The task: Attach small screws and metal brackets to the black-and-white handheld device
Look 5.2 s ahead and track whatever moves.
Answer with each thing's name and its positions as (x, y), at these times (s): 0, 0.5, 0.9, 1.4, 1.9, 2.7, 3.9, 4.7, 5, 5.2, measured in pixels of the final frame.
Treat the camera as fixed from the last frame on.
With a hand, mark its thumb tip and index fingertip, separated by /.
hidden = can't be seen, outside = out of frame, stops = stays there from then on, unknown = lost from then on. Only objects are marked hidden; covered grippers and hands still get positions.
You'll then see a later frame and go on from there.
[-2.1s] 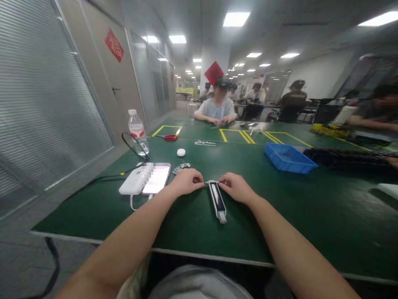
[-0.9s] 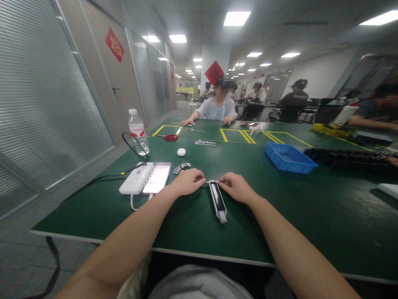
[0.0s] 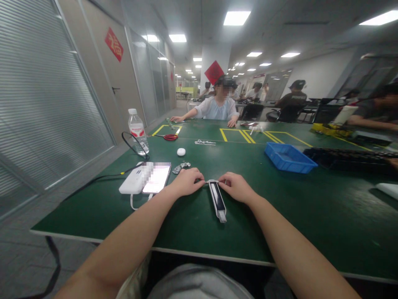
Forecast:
small metal bracket: (185, 165) (185, 165) (185, 165) (185, 165) (187, 166) (189, 167) (200, 168) (195, 184) (198, 182) (198, 182)
left hand: (205, 182)/(204, 184) (204, 180)/(203, 181) (205, 180)/(203, 183) (201, 185)/(203, 183) (184, 171)/(191, 166) (192, 169)/(196, 163) (205, 171)/(197, 170) (198, 179)/(205, 178) (202, 185)/(207, 179) (204, 185)/(206, 179)

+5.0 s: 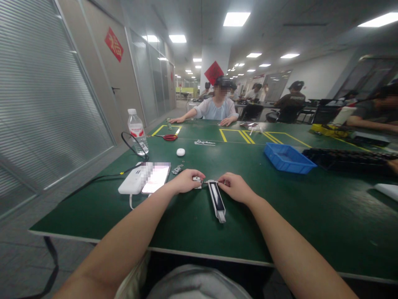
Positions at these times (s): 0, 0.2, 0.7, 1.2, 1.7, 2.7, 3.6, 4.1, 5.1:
small metal bracket: (197, 182) (197, 182) (198, 181) (198, 181) (200, 182) (201, 184) (202, 187) stops
small metal bracket: (176, 170) (176, 170) (176, 170) (176, 170) (176, 170) (176, 170) (195, 173) (207, 175) (228, 179)
left hand: (201, 185)/(206, 179) (203, 185)/(206, 179) (203, 185)/(203, 180) (202, 186)/(203, 181) (204, 187)/(204, 181) (207, 189)/(210, 181) (179, 171)/(186, 169) (209, 177)/(209, 169) (202, 186)/(203, 185)
right hand: (219, 184)/(217, 185) (219, 183)/(217, 185) (219, 184)/(217, 185) (220, 183)/(217, 185) (220, 184)/(217, 185) (220, 184)/(218, 186) (225, 186)/(216, 181) (219, 181)/(215, 172) (227, 176)/(228, 175)

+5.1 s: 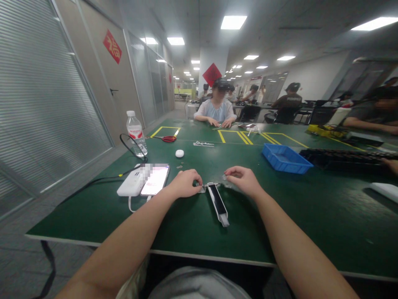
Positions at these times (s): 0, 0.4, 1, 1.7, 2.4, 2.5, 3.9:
small metal bracket: (226, 180) (224, 182) (223, 184) (221, 183) (220, 185) stops
left hand: (201, 188)/(202, 186) (204, 188)/(203, 187) (204, 187)/(204, 187) (203, 188)/(203, 187) (204, 187)/(204, 187) (204, 186)/(204, 186) (195, 181)/(199, 179)
right hand: (226, 177)/(226, 176) (224, 184)/(225, 177) (221, 186)/(223, 181) (222, 185)/(219, 179) (221, 186)/(214, 181) (221, 186)/(214, 181) (222, 183)/(216, 180)

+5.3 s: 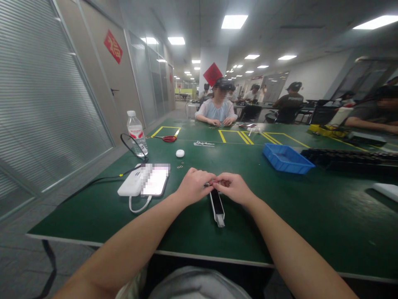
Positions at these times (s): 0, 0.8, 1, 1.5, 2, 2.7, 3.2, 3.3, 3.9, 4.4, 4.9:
left hand: (213, 187)/(215, 181) (203, 185)/(204, 184) stops
right hand: (215, 184)/(213, 184) (223, 186)/(222, 186) (222, 186)/(222, 186) (222, 186)/(222, 186) (222, 187)/(222, 186) (223, 188)/(222, 185) (223, 188)/(219, 184) (224, 187)/(219, 183) (223, 187)/(220, 184) (223, 188)/(221, 186) (222, 188)/(219, 183)

